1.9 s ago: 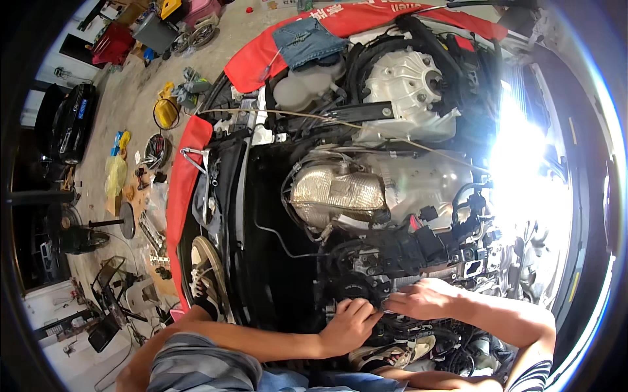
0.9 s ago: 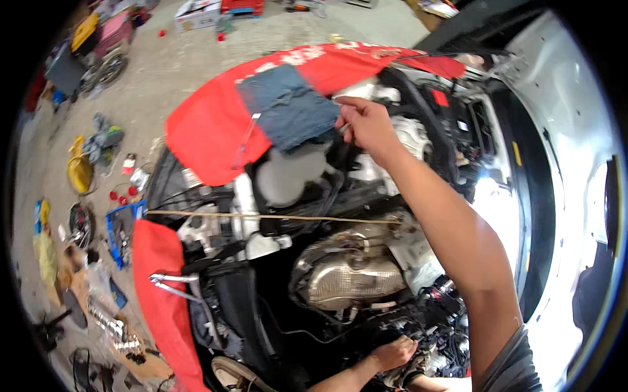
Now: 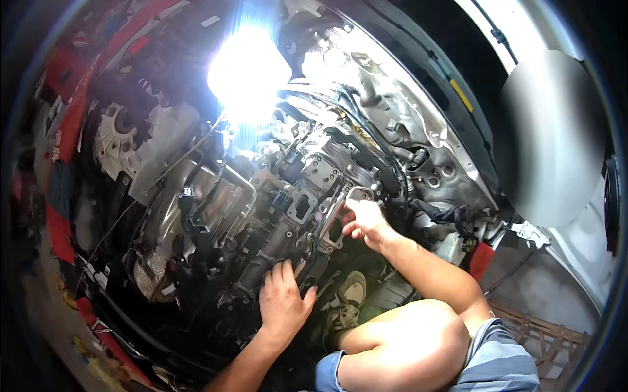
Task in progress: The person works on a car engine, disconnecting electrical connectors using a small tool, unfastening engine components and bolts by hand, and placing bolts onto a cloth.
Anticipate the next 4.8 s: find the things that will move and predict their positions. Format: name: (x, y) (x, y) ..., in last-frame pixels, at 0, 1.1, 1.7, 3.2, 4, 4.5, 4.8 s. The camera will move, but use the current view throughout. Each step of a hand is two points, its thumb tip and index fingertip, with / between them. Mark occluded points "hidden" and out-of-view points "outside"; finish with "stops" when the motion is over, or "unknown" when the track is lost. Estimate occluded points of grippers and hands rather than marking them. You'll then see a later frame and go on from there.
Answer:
left hand: (312, 289)/(288, 262) (328, 211)/(331, 197) (327, 218)/(323, 197) (274, 331)/(254, 307) (275, 331)/(259, 310) (274, 332)/(258, 305) (270, 332)/(254, 312)
right hand: (348, 197)/(346, 206) (303, 245)/(300, 238) (306, 248)/(303, 244) (326, 219)/(324, 230) (333, 216)/(330, 229) (333, 213)/(329, 224) (342, 226)/(345, 238)

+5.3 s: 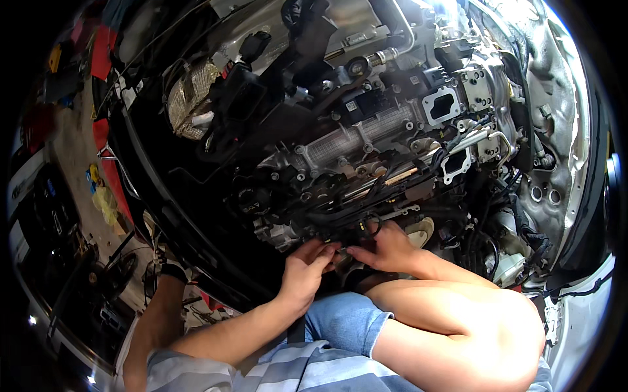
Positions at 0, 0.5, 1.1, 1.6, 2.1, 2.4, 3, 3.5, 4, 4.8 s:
small blue-handled screwdriver: hidden hidden (94, 52) (94, 52) (87, 66) (124, 193) (367, 274) (342, 282) hidden hidden
black electrical connector: (339, 250) (327, 239) hidden hidden hidden hidden hidden (342, 256) hidden hidden
left hand: (329, 247)/(331, 241) (315, 243)/(319, 230) (124, 183)/(124, 183) (105, 90)/(105, 92) (99, 59)/(99, 61) (169, 197)/(173, 189) (330, 288)/(338, 279) (337, 258)/(349, 252) (331, 256)/(341, 250) (370, 234)/(378, 240)
right hand: (355, 248)/(357, 234) (328, 246)/(329, 231) (350, 233)/(356, 231) (372, 233)/(369, 231) (349, 237)/(355, 239) (360, 274)/(364, 263) (363, 310)/(354, 297) (346, 301)/(339, 292) (341, 297)/(331, 292) (378, 286)/(365, 283)

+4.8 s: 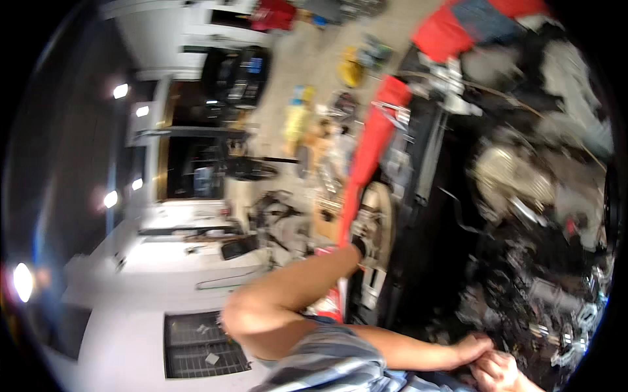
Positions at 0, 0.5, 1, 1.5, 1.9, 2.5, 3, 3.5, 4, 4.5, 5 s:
small blue-handled screwdriver: hidden hidden (464, 364) (458, 369) (458, 367) (476, 376) (511, 344) (509, 337) (503, 334) (497, 331) (491, 327)
black electrical connector: hidden hidden hidden (471, 334) (465, 332) (470, 336) (479, 326) (488, 325) (487, 324) (488, 321) hidden
left hand: (486, 342)/(486, 350) (496, 302)/(493, 303) (535, 99)/(543, 110) (466, 330)/(473, 338) (468, 327)/(473, 339) (472, 334)/(473, 335) (478, 331)/(478, 330) (480, 336)/(482, 329) (481, 332)/(482, 326) (483, 332)/(484, 327) (471, 339)/(470, 339)
right hand: (474, 378)/(473, 371) (453, 371)/(459, 363) (449, 368)/(459, 360) (441, 384)/(464, 362) (445, 379)/(461, 360) (466, 383)/(482, 366) (504, 345)/(512, 336) (498, 333)/(506, 331) (494, 331)/(503, 328) (500, 314)/(506, 322) (493, 309)/(499, 321)

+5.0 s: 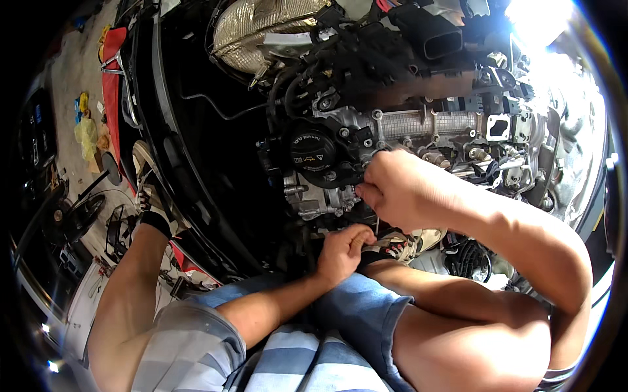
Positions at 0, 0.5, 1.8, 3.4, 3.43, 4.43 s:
small blue-handled screwdriver: (378, 218) (457, 221) (404, 216) hidden hidden (404, 231)
left hand: (368, 231)/(368, 231) (399, 234)/(398, 220) (375, 210)/(381, 205) (389, 218)/(394, 211) (387, 216)/(394, 210) (388, 215)/(390, 208)
right hand: (366, 194)/(386, 203) (461, 228)/(456, 210) (394, 240)/(391, 211) (380, 232)/(385, 213) (380, 231)/(386, 211) (394, 234)/(398, 224)

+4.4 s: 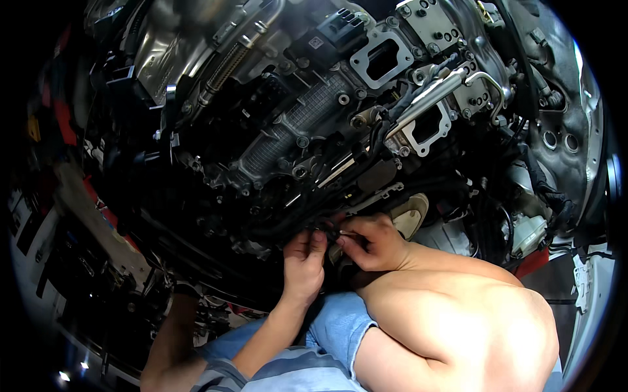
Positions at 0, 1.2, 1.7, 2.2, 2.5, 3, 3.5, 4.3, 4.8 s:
small blue-handled screwdriver: (351, 236) (349, 231) (347, 220) (335, 227) (330, 238) (323, 231) (321, 231) (316, 236) (318, 238)
black electrical connector with yellow tab: (326, 232) (309, 236) (304, 238) (299, 240) (290, 243) (296, 245) (297, 243) (293, 250) (307, 241)
left hand: (319, 232)/(330, 217) (300, 238)/(314, 225) (325, 237)/(336, 240) (302, 259)/(297, 249) (294, 258)/(289, 258) (294, 257)/(290, 254) (297, 256)/(293, 253) (282, 255)/(289, 261) (300, 242)/(309, 232)
right hand: (341, 244)/(340, 232) (360, 241)/(358, 241) (366, 230)/(361, 228) (358, 237)/(346, 234) (346, 244)/(337, 244) (346, 240)/(333, 231) (329, 234)/(334, 228) (325, 245)/(336, 236) (332, 237)/(331, 236)

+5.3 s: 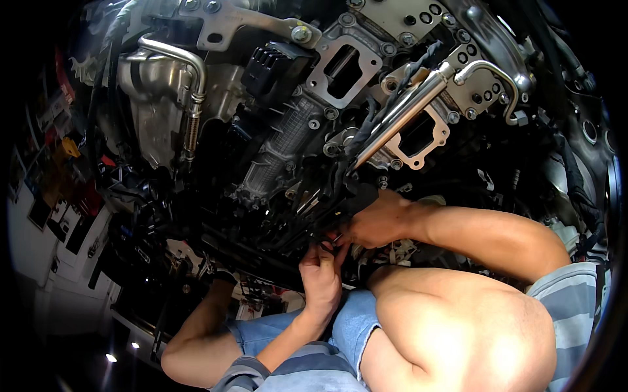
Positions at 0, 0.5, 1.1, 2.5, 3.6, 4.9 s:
small blue-handled screwdriver: (339, 238) (349, 235) (354, 232) (360, 236) (371, 210) hidden
black electrical connector with yellow tab: (327, 244) (337, 243) (335, 243) (352, 241) (366, 219) hidden
left hand: (323, 246)/(332, 236) (332, 243)/(340, 233) (331, 245)/(339, 229) (343, 246)/(359, 245) (353, 205)/(365, 197) (332, 255)/(343, 258)
right hand: (356, 233)/(356, 230) (354, 232)/(346, 227) (367, 233)/(365, 228) (386, 259)/(390, 247) (406, 237)/(403, 225) (433, 97)/(447, 144)

